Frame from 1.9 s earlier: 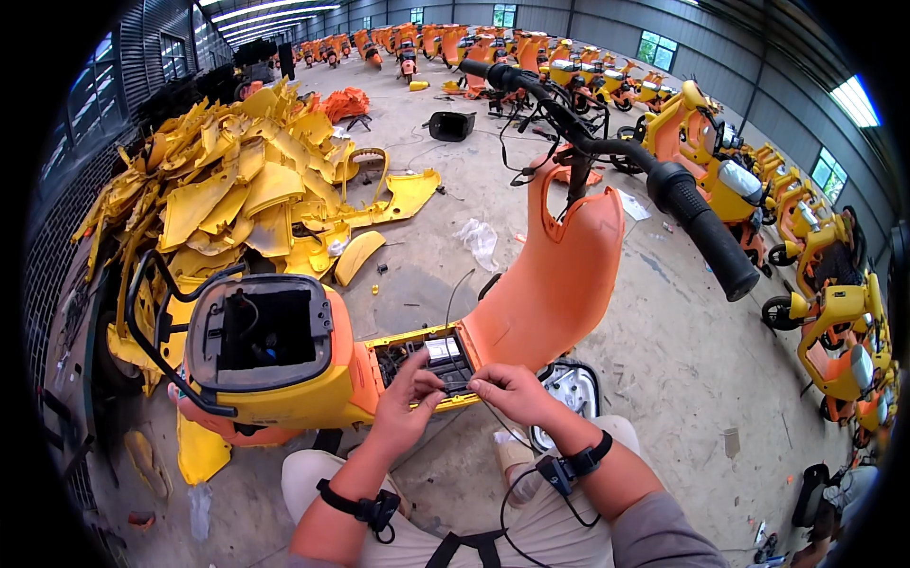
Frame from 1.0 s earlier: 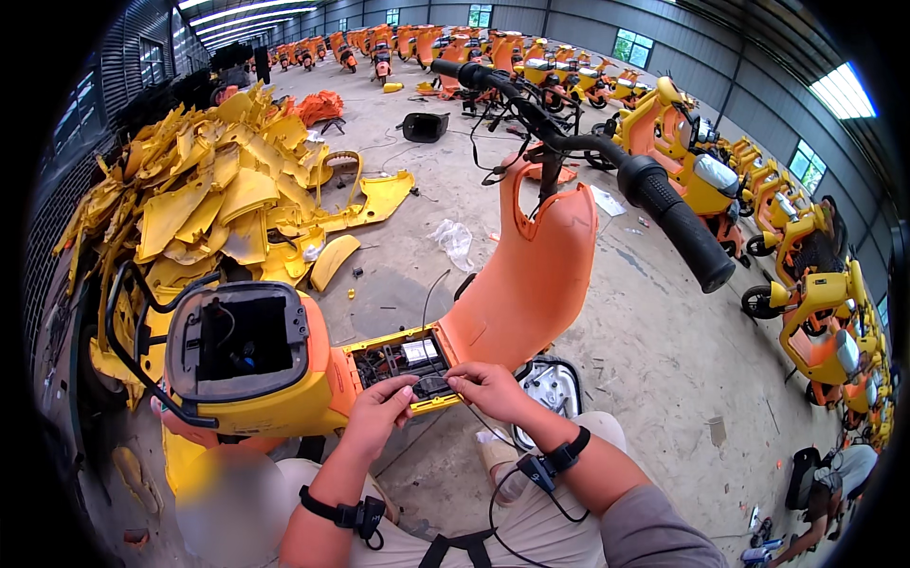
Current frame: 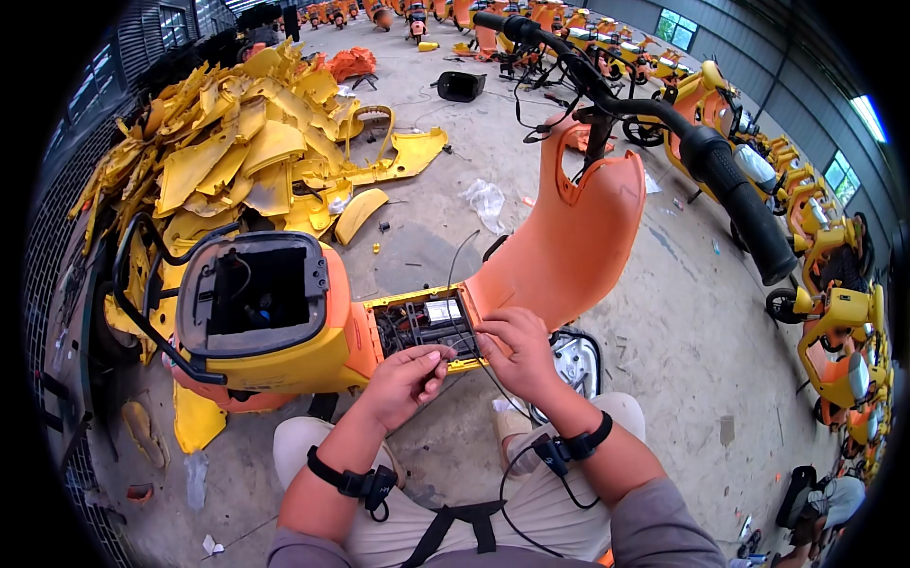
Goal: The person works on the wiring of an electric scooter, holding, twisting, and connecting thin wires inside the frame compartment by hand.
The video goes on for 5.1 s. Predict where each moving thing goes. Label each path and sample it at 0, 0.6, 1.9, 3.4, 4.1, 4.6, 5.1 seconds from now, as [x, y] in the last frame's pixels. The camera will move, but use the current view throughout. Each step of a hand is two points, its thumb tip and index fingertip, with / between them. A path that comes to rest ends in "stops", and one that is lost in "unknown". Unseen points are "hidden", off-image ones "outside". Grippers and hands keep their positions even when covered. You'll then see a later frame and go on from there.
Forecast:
thin silver wire cable: [464, 338] [466, 334] [496, 325] [465, 335] [459, 340] [467, 331] [471, 323]
left hand: [434, 355]/[452, 354] [436, 351]/[444, 353] [464, 416]/[468, 411] [447, 360]/[455, 347] [447, 359]/[454, 343] [445, 356]/[443, 332] [415, 343]/[413, 329]
right hand: [485, 341]/[484, 327] [501, 329]/[492, 328] [501, 324]/[486, 318] [478, 346]/[475, 327] [463, 338]/[459, 329] [487, 330]/[482, 324] [540, 318]/[530, 315]

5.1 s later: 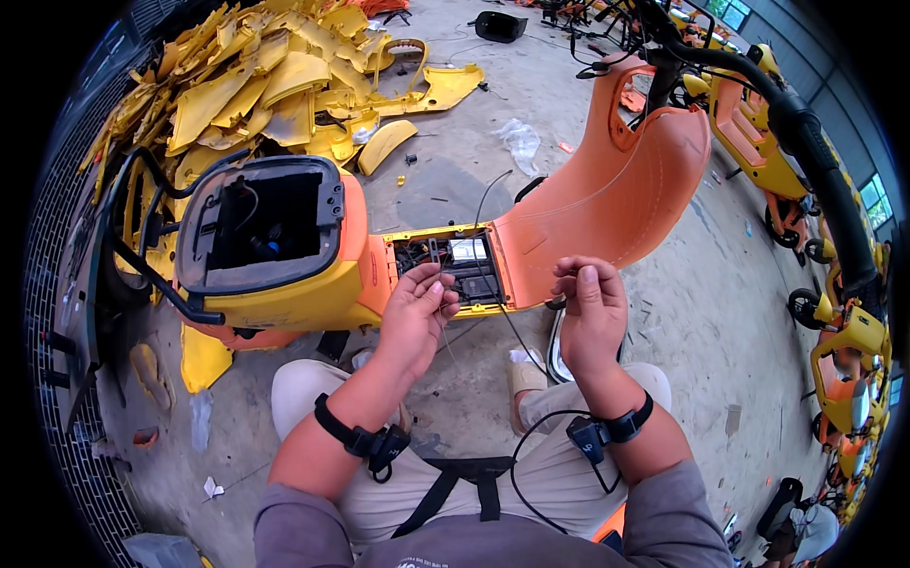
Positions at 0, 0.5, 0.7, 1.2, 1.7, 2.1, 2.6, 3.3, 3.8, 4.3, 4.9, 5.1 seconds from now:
thin silver wire cable: [505, 267] [492, 256] [466, 259] [437, 255] [445, 281] [465, 308] [477, 293] [467, 271] [465, 270] [464, 271] [434, 277] [421, 277]
left hand: [438, 285]/[437, 269] [400, 275]/[395, 260] [361, 267]/[352, 255] [352, 274]/[345, 251] [415, 309]/[422, 252] [444, 347]/[472, 301] [454, 337]/[473, 313] [445, 308]/[442, 268] [438, 301]/[434, 266] [436, 298]/[440, 270] [413, 290]/[419, 271] [393, 283]/[393, 263]
right hand: [585, 272]/[573, 266] [600, 262]/[589, 258] [571, 261]/[560, 260] [535, 231]/[525, 231] [470, 304]/[470, 314] [472, 317]/[470, 325] [484, 266]/[485, 265] [498, 265]/[479, 258] [493, 261]/[477, 259] [490, 263]/[475, 260] [472, 299]/[460, 251] [457, 313]/[447, 263]

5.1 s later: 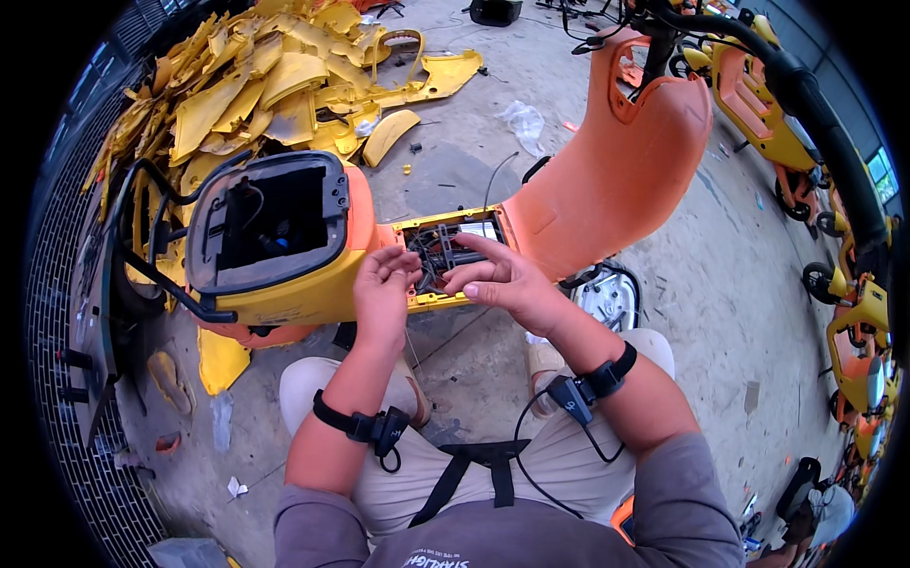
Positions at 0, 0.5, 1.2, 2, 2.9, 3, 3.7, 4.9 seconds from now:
thin silver wire cable: [429, 261] [421, 267] [466, 282] [469, 271] [476, 275] [478, 273] [487, 249] [490, 247]
left hand: [402, 269]/[401, 249] [362, 251]/[334, 222] [440, 290]/[434, 241] [454, 294]/[438, 247] [472, 287]/[489, 292] [472, 286]/[488, 290] [444, 271]/[446, 266] [452, 272]/[446, 271]
right hand: [467, 294]/[455, 245] [487, 270]/[486, 283] [478, 281]/[477, 289] [483, 269]/[478, 265] [487, 262]/[480, 268] [490, 257]/[484, 263] [535, 232]/[522, 237] [533, 225]/[521, 228]

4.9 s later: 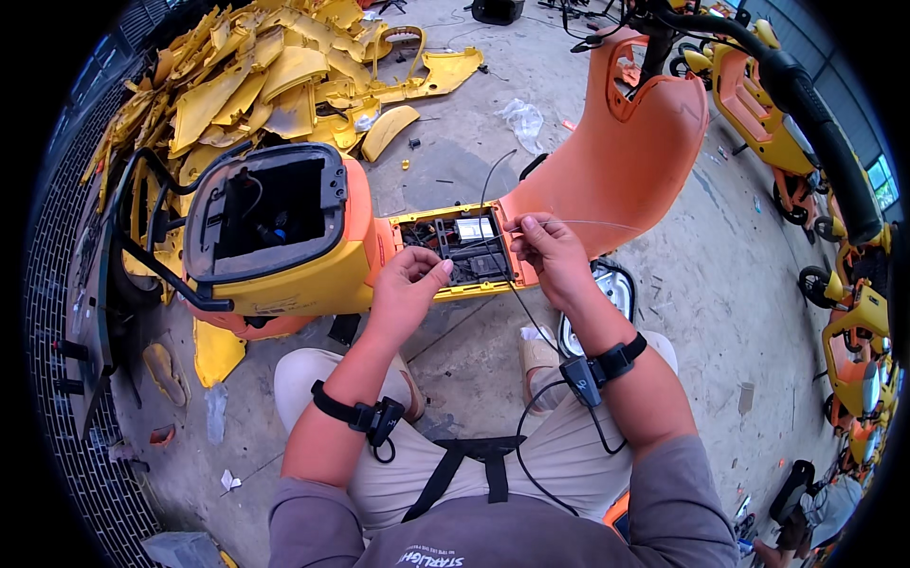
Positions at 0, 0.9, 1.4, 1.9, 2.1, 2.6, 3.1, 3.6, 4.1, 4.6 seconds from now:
thin silver wire cable: [486, 240] [493, 237] [488, 235] [483, 252] [481, 246] [463, 265] [458, 265] [450, 267] [451, 276] [453, 280]
left hand: [448, 264]/[442, 263] [437, 263]/[453, 255] [432, 261]/[452, 271] [438, 290]/[449, 298] [436, 269]/[443, 274] [420, 238]/[417, 230] [437, 275]/[443, 258] [439, 276]/[439, 269] [428, 269]/[433, 274] [447, 282]/[455, 290]
right hand: [529, 219]/[517, 222] [546, 214]/[530, 215] [549, 213]/[531, 216] [531, 218]/[514, 224] [530, 214]/[514, 223] [481, 285]/[489, 299] [481, 289]/[478, 257] [466, 269]/[461, 259] [469, 272]/[461, 270] [465, 268]/[458, 269]

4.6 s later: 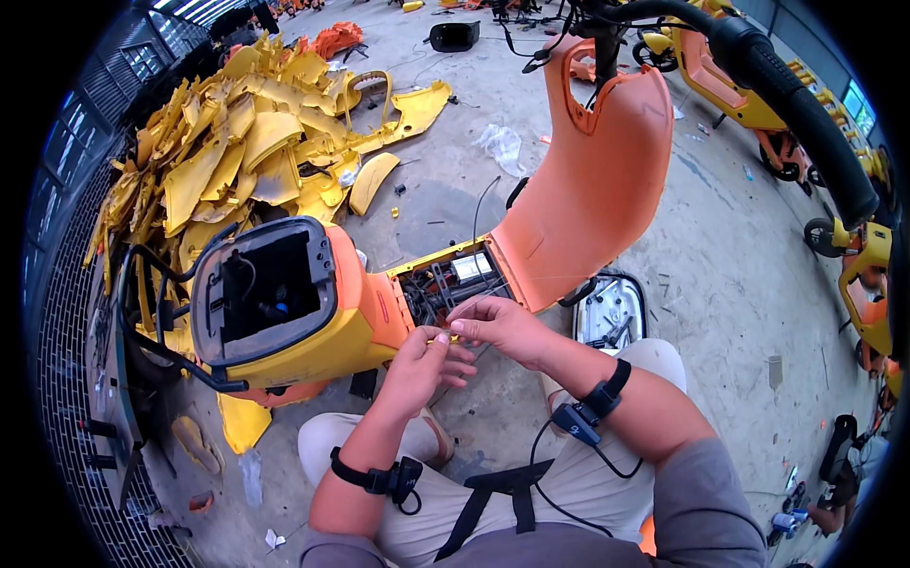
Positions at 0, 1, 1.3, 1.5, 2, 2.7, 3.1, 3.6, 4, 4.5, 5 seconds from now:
thin silver wire cable: [449, 331] [441, 319] [461, 289] [481, 278] [447, 327] [455, 300] [439, 297] [464, 346] [454, 352] [476, 337] [475, 315]
left hand: [443, 334]/[453, 339] [436, 329]/[437, 324] [428, 333]/[429, 326] [412, 330]/[412, 324] [408, 320]/[408, 314] [435, 332]/[436, 330] [391, 320]/[399, 319] [450, 346]/[458, 345] [441, 358]/[448, 359] [459, 387]/[458, 384] [438, 358]/[439, 350]
right hand: [457, 318]/[453, 319] [451, 307]/[446, 311] [512, 243]/[503, 249] [572, 216]/[561, 219] [483, 316]/[486, 324] [491, 268]/[476, 277] [510, 288]/[491, 299] [456, 348]/[461, 367] [470, 307]/[465, 339] [487, 330]/[496, 333] [526, 301]/[514, 300]

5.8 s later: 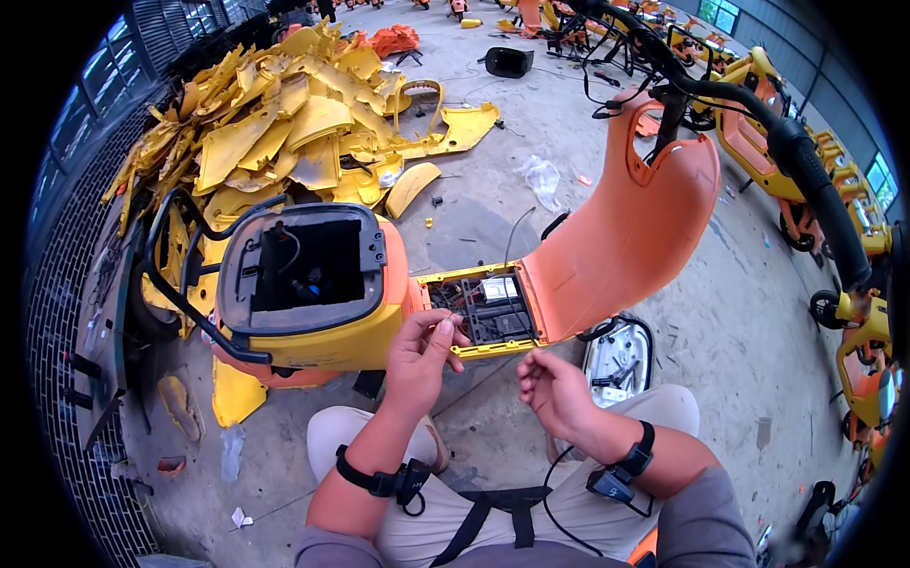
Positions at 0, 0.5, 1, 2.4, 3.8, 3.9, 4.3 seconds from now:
thin silver wire cable: [486, 341] [489, 368] [523, 354] [501, 331] [521, 356] [516, 348] [522, 333]
left hand: [445, 323]/[450, 318] [482, 355]/[485, 352] [515, 402]/[527, 389] [464, 328]/[466, 327] [504, 372]/[507, 358] [497, 367]/[498, 357] [483, 352]/[483, 349]
right hand: [538, 351]/[530, 362] [496, 391]/[516, 406] [525, 351]/[512, 354] [560, 331]/[550, 325] [528, 331]/[516, 342] [540, 324]/[529, 328] [565, 322]/[562, 316]

